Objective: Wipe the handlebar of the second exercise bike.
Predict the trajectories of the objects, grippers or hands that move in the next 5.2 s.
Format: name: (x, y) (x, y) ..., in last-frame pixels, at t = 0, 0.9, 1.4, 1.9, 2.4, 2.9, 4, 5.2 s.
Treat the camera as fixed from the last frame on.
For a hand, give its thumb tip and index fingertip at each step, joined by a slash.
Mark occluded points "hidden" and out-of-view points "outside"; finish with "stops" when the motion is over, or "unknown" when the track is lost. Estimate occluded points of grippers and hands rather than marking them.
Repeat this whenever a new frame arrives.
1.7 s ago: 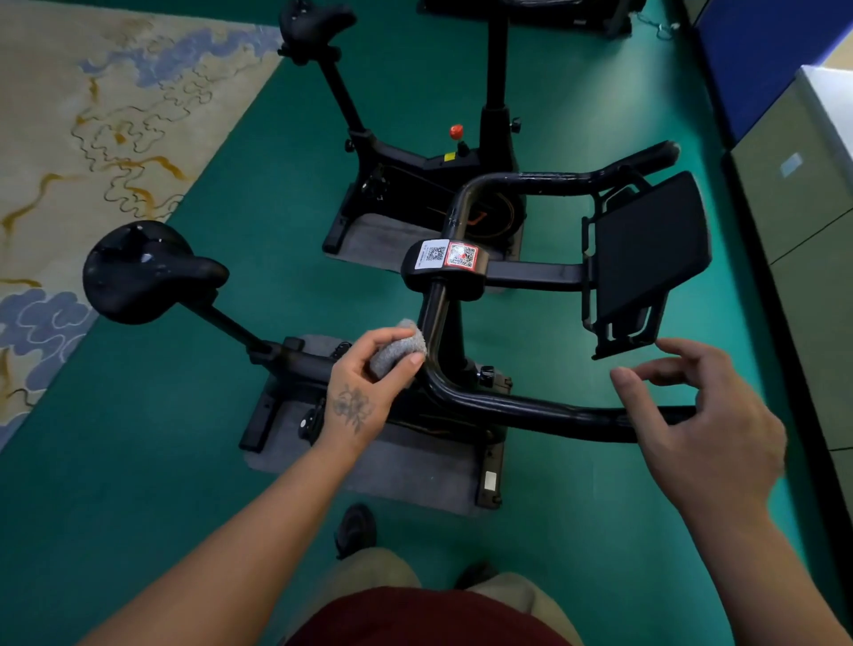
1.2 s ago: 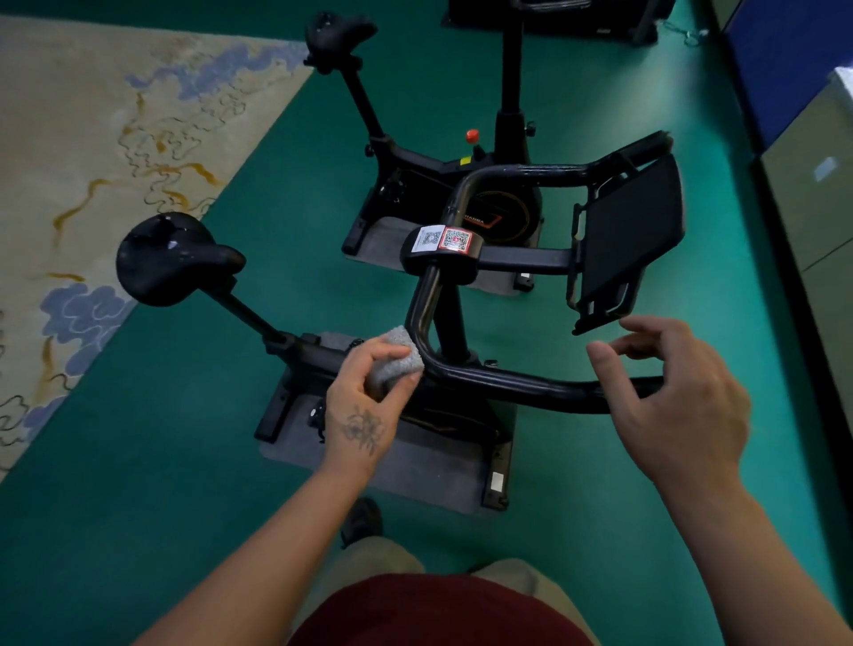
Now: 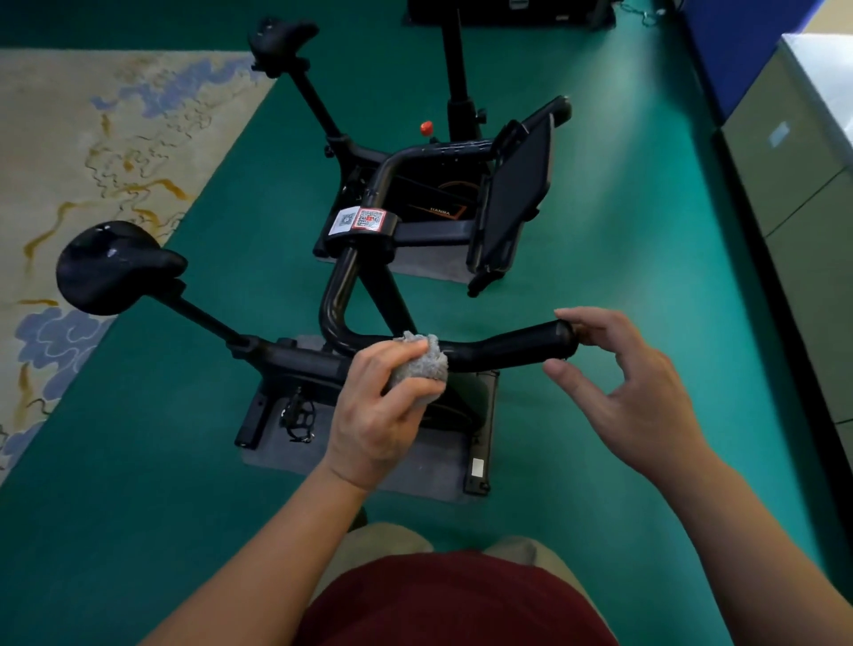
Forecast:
small gray cleaning cloth: (420, 364) (574, 349) (532, 356) (546, 362) (579, 397) (592, 341) (553, 314) (495, 321)
left hand: (431, 379)/(427, 379) (582, 368)/(579, 372) (548, 376)/(555, 359) (546, 413)/(570, 358) (524, 370)/(533, 332) (536, 377)/(541, 328) (568, 355)/(579, 284) (491, 405)/(527, 333)
right hand: (549, 365)/(558, 317) (612, 315)/(567, 316) (670, 321)/(573, 316) (545, 406)/(580, 369) (605, 408)/(616, 394) (597, 350)/(617, 324) (578, 318)/(572, 298) (591, 367)/(583, 341)

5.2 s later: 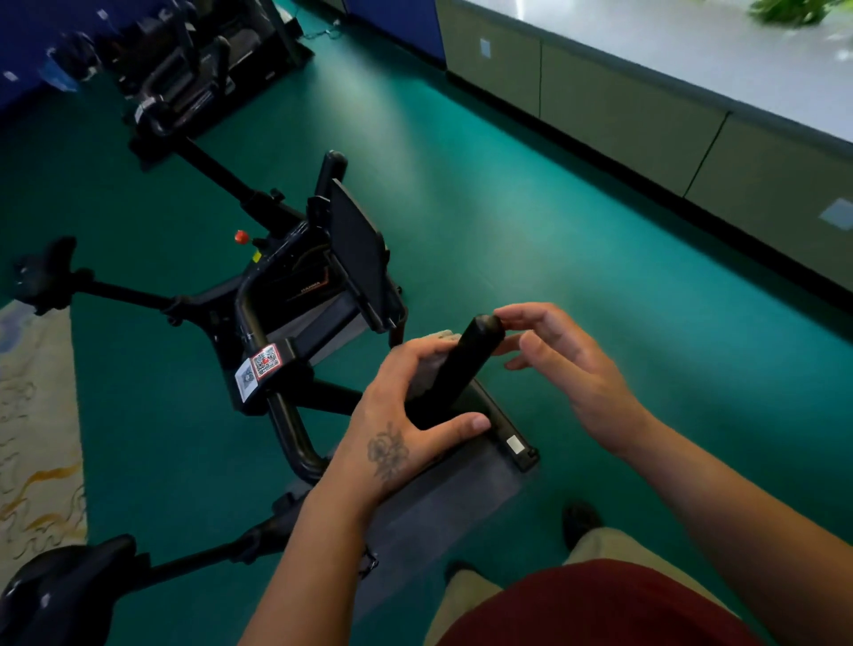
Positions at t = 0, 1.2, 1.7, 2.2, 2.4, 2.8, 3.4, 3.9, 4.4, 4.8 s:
small gray cleaning cloth: (432, 360) (383, 415) (352, 437) (308, 462) (299, 465) (290, 462) (271, 400) (274, 416) (263, 400) (245, 402)
left hand: (485, 421)/(460, 347) (421, 486)/(405, 399) (390, 519)/(375, 423) (331, 537)/(324, 459) (318, 539)/(296, 415) (248, 513)/(206, 425) (242, 513)/(224, 397) (255, 500)/(227, 401) (273, 485)/(232, 400) (242, 473)/(228, 372)
right hand: (522, 335)/(500, 317) (478, 344)/(484, 320) (479, 343)/(485, 321) (404, 411)/(412, 393) (301, 491)/(311, 446) (287, 481)/(303, 447) (260, 419)/(285, 405) (271, 442)/(290, 420) (257, 426)/(266, 393) (244, 408)/(248, 400)

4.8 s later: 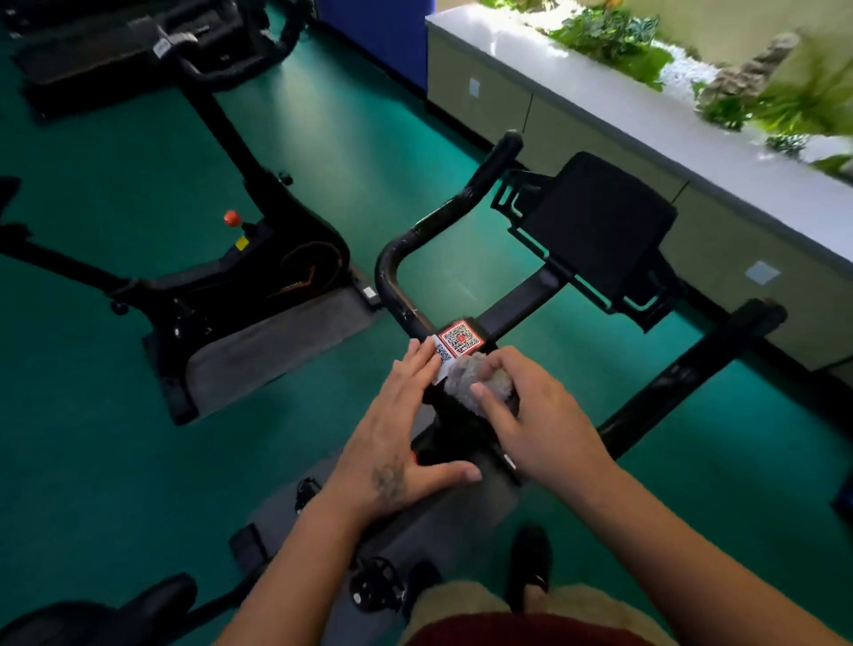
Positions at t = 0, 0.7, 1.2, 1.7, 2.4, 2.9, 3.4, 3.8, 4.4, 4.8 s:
small gray cleaning cloth: (477, 381) (480, 414) (550, 461) (642, 422) (695, 353) (749, 303) (815, 329) outside outside outside
left hand: (482, 465)/(434, 348) (474, 464)/(428, 353) (525, 475)/(442, 356) (531, 468)/(441, 355) (533, 464)/(442, 357) (534, 463)/(442, 356) (621, 486)/(513, 347) outside/(808, 424) outside outside/(824, 293)
right hand: (474, 388)/(483, 379) (484, 437)/(495, 421) (555, 486)/(565, 473) (641, 435)/(661, 429) (682, 354)/(708, 344) (738, 297)/(763, 285) (840, 309)/outside outside outside outside

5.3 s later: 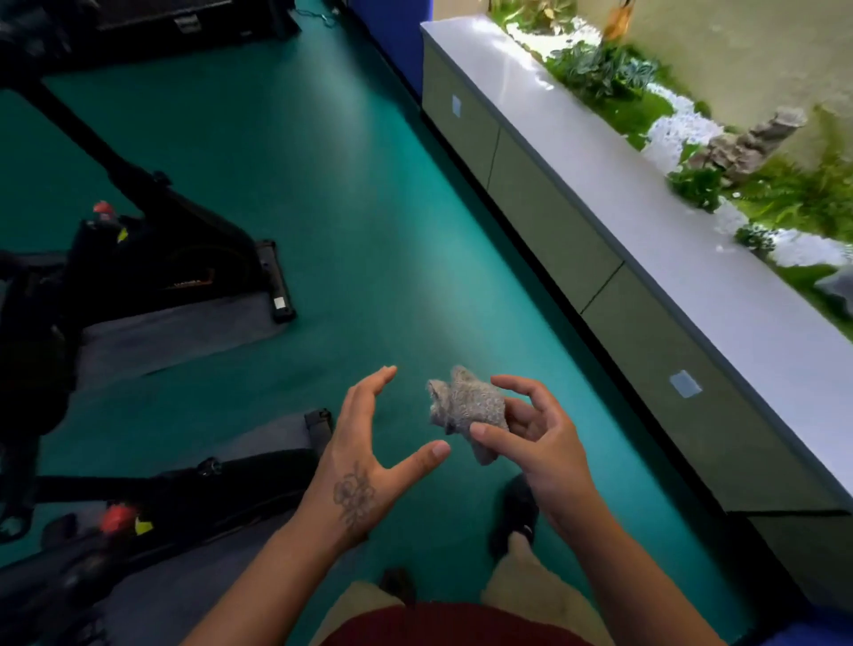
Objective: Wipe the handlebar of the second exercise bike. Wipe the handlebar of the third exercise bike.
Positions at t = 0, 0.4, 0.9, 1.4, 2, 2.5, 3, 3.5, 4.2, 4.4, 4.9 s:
small gray cleaning cloth: (468, 408) (455, 304) (355, 249) (281, 184) (186, 151) (100, 154) (107, 227) (70, 222) (83, 221) (72, 250) (56, 255)
left hand: (442, 446)/(395, 367) (470, 305)/(388, 285) (372, 257)/(288, 260) (274, 172)/(200, 180) (204, 125)/(130, 166) (182, 159)/(132, 212) (131, 198)/(115, 280) (90, 196)/(104, 289) (43, 160)/(86, 231) (39, 168)/(78, 250) (39, 180)/(52, 257)
right hand: (470, 434)/(492, 386) (472, 312)/(468, 288) (360, 233)/(346, 222) (277, 174)/(269, 166) (202, 149)/(163, 146) (145, 162)/(73, 132) (134, 214)/(93, 220) (74, 207)/(56, 223) (77, 216)/(72, 229) (71, 242)/(59, 252) (60, 243)/(54, 265)

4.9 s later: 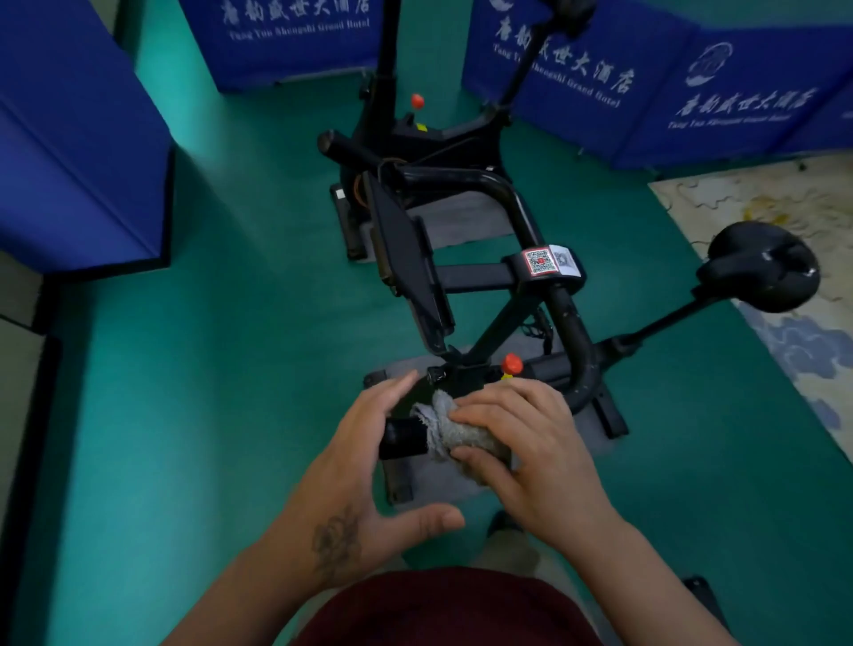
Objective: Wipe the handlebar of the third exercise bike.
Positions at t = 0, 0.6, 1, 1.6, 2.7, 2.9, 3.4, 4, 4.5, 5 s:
small gray cleaning cloth: (456, 429) (479, 426) (475, 426) (537, 426) (525, 419) (529, 420) (545, 413) (570, 403) (601, 382) (594, 355)
left hand: (464, 513)/(414, 373) (497, 480)/(429, 386) (490, 472)/(448, 406) (555, 471)/(538, 410) (528, 445)/(518, 392) (531, 445)/(522, 390) (544, 437)/(534, 389) (590, 423)/(543, 377) (628, 389)/(575, 398) (615, 357)/(571, 392)
right hand: (456, 448)/(457, 417) (484, 458)/(477, 420) (473, 455)/(469, 422) (525, 457)/(519, 365) (526, 278)/(500, 247) (526, 282)/(501, 256) (522, 281)/(500, 256) (515, 278)/(500, 254) (519, 281)/(501, 256) (527, 280)/(503, 259)

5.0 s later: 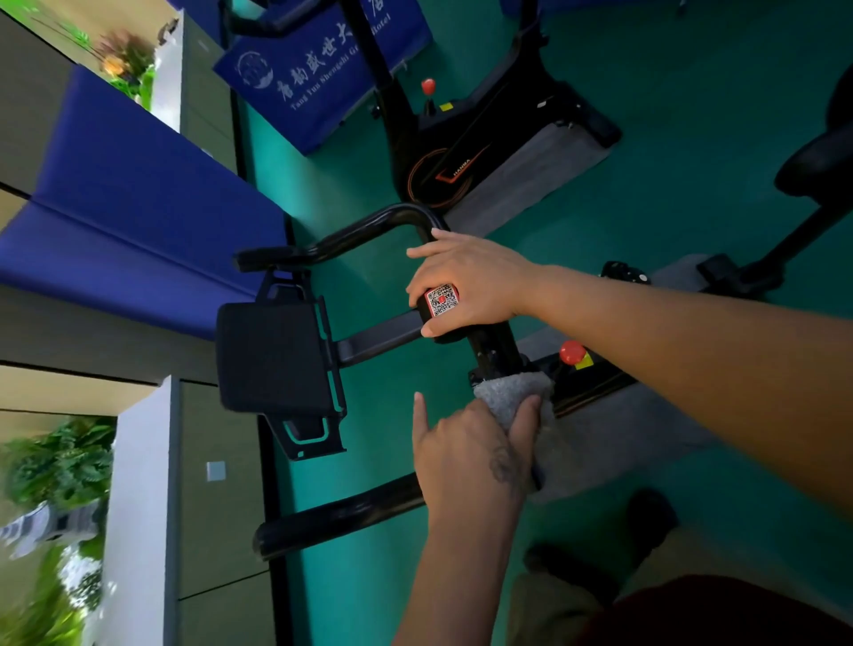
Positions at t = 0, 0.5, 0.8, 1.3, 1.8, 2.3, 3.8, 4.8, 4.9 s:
small gray cleaning cloth: (514, 398) (515, 397) (512, 405) (512, 384) (503, 363) (498, 356) (511, 419) (502, 436) (499, 448)
left hand: (537, 398)/(492, 447) (532, 406)/(493, 440) (537, 412)/(487, 423) (532, 382)/(484, 370) (519, 360)/(483, 365) (519, 360)/(489, 361) (535, 447)/(511, 434) (515, 476)/(497, 457) (500, 490)/(487, 466)
right hand: (424, 330)/(417, 303) (420, 326)/(415, 301) (421, 326)/(415, 302) (420, 317)/(414, 306) (420, 297)/(416, 305) (421, 296)/(416, 304) (423, 295)/(415, 302) (428, 301)/(420, 298) (437, 308)/(425, 294)

